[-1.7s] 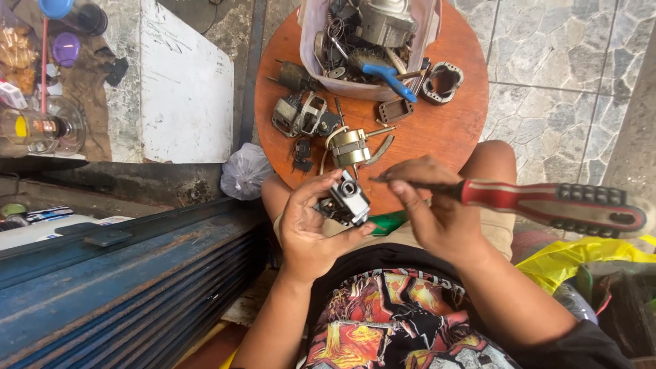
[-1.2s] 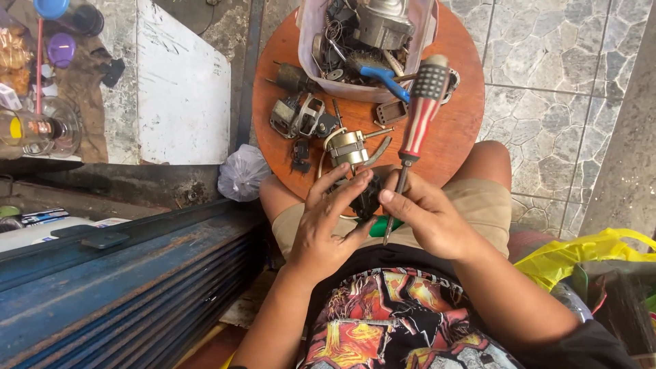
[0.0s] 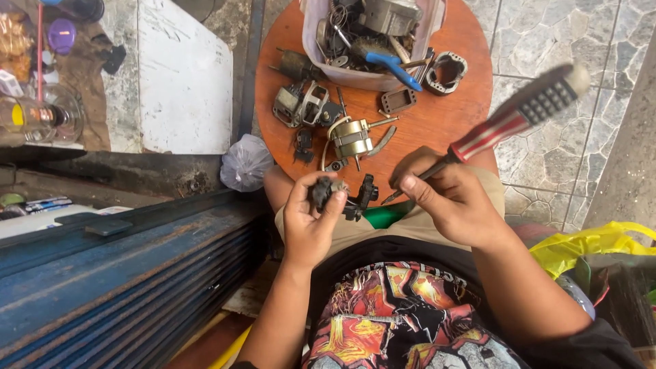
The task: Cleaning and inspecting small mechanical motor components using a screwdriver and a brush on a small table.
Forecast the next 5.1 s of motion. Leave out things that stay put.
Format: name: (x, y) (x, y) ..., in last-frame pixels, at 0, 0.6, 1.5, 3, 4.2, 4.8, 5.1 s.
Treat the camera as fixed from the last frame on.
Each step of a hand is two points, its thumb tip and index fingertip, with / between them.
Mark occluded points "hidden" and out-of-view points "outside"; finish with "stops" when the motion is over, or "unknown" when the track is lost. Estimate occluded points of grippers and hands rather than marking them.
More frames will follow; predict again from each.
screwdriver with stars-and-stripes handle: (492, 131) (383, 153) (360, 104) (379, 101) stops
black plastic motor component with wires: (342, 197) (350, 192) (352, 207) (374, 186) (372, 168) (382, 179) (384, 181)
left hand: (343, 195)/(334, 176) (369, 197)/(353, 169) (337, 195)/(346, 177) (358, 186)/(356, 149) (374, 199)/(346, 154) (370, 219)/(356, 161) (372, 222)/(361, 165)
right hand: (403, 176)/(399, 191) (367, 196)/(376, 192) (393, 126)/(380, 116) (393, 158)/(387, 142) (380, 187)/(396, 112) (405, 182)/(400, 136) (408, 189)/(402, 140)

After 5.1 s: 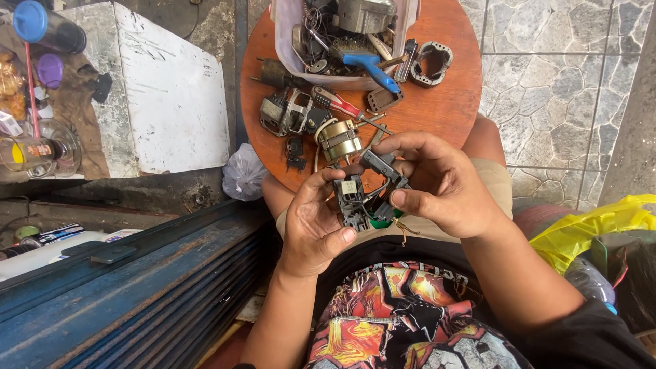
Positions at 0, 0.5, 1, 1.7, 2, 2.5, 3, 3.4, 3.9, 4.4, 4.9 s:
black plastic motor component with wires: (366, 191) (367, 194) (360, 190) (356, 201) (362, 195) (365, 187) (359, 186) (354, 191) (346, 186) (344, 197) (331, 190)
left hand: (356, 234)/(343, 175) (359, 235)/(342, 178) (361, 228)/(326, 200) (343, 222)/(307, 203) (341, 211)/(326, 182) (334, 207)/(330, 177) (325, 199)/(326, 171) (333, 200)/(322, 183) (335, 197)/(314, 185) (349, 216)/(329, 187) (343, 201)/(329, 181)
right hand: (391, 197)/(381, 147) (392, 209)/(386, 158) (363, 220)/(368, 203) (394, 202)/(360, 182) (375, 206)/(370, 181) (375, 207)/(381, 164) (383, 209)/(380, 158) (384, 200)/(362, 162) (356, 212)/(351, 160) (360, 211)/(359, 163) (354, 213)/(347, 197)

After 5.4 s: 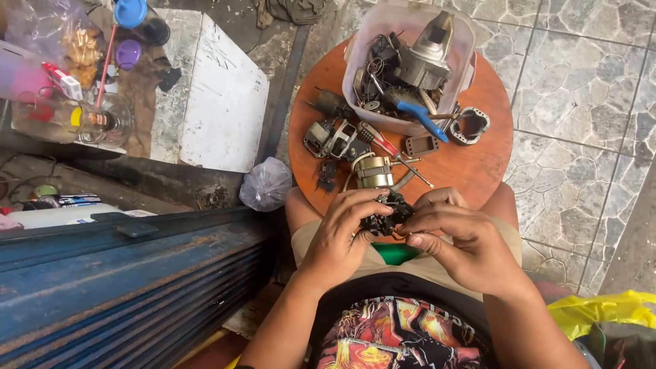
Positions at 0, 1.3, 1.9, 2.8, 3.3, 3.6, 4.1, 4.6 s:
black plastic motor component with wires: (384, 213) (375, 208) (374, 209) (371, 215) (379, 213) (391, 218) (388, 221) (387, 225)
left hand: (381, 226)/(389, 209) (394, 222)/(388, 210) (392, 222)/(388, 215) (383, 219)/(382, 215) (396, 217)/(386, 208) (385, 211)/(385, 205) (381, 215)/(375, 204) (380, 221)/(377, 213)
right hand: (407, 238)/(401, 234) (403, 220)/(404, 213) (412, 219)/(408, 224) (415, 216)/(409, 217) (399, 207)/(399, 199) (396, 212)/(400, 196) (395, 208)/(390, 200) (394, 215)/(390, 214)

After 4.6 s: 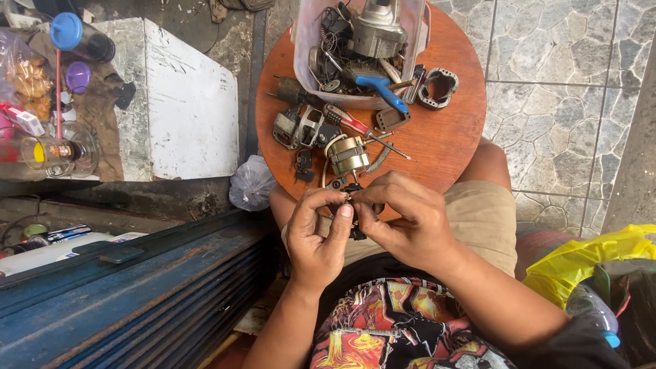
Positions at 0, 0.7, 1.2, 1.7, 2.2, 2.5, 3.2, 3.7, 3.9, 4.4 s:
black plastic motor component with wires: (354, 210) (345, 203) (345, 202) (356, 216) (351, 210) (352, 207) (344, 209) (341, 193) (339, 187) (336, 173)
left hand: (347, 206)/(343, 198) (340, 205)/(340, 203) (345, 204)/(344, 204) (345, 202)/(348, 199) (350, 208)/(353, 208) (349, 206)/(351, 209) (342, 207)/(340, 199) (339, 227)/(339, 222) (349, 229)/(346, 222) (360, 203)/(347, 199)
right hand: (358, 198)/(353, 199) (353, 202)/(351, 194) (357, 198)/(348, 196) (361, 195)/(354, 196) (362, 215)/(359, 206) (356, 215)/(357, 207) (352, 206)/(342, 204) (346, 235)/(347, 233) (358, 237)/(360, 231) (361, 194)/(364, 187)

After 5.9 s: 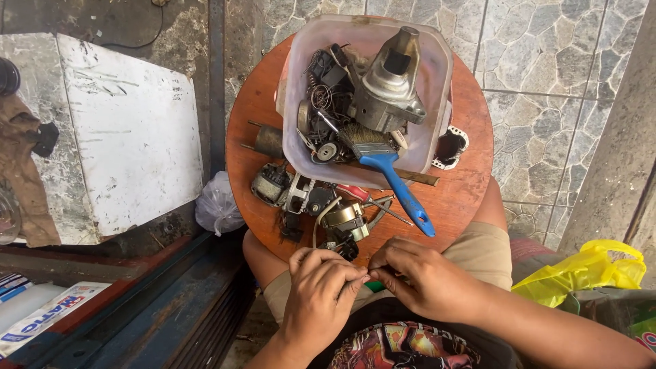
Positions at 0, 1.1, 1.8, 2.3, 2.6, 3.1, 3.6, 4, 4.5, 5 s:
black plastic motor component with wires: (343, 252) (344, 263) (348, 273) (347, 271) (348, 270) (343, 292) (353, 350) outside (331, 343) (358, 321)
dark round metal end plate: hidden hidden hidden (340, 107) (334, 98) (317, 146) stops
left hand: (367, 280)/(359, 277) (358, 277)/(353, 273) (364, 284)/(358, 281) (362, 286)/(356, 280) (361, 285)/(356, 280) (358, 298)/(353, 294) (371, 345)/(365, 328) outside (364, 361)/(365, 362) (313, 321)/(315, 309)
right hand: (374, 276)/(375, 272) (361, 112)/(354, 106) (325, 154)/(332, 151) (350, 113)/(333, 89) (347, 94)/(345, 75) (382, 322)/(355, 299) outside/(379, 364) outside (381, 358)/(381, 363) (364, 356)/(369, 287)

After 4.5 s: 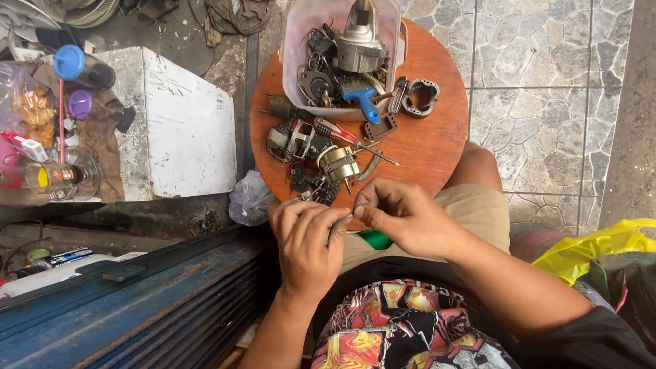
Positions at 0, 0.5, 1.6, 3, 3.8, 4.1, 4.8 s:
black plastic motor component with wires: (321, 195) (346, 192) (352, 191) (309, 191) (301, 185) (299, 184) (297, 174)
blue-handled paintbrush: (361, 96) (361, 96) (361, 96) (403, 195) (398, 197) (405, 197) (381, 205)
left hand: (348, 215)/(348, 212) (309, 188)/(312, 185) (350, 213)/(330, 185) (296, 168)/(305, 164) (290, 168)/(287, 158) (287, 167)/(285, 158) (292, 165)/(286, 154)
right hand: (361, 211)/(363, 219) (352, 225)/(354, 160) (365, 207)/(362, 172) (366, 191)/(364, 157) (379, 201)/(368, 184) (383, 204)/(373, 184) (360, 206)/(347, 190)

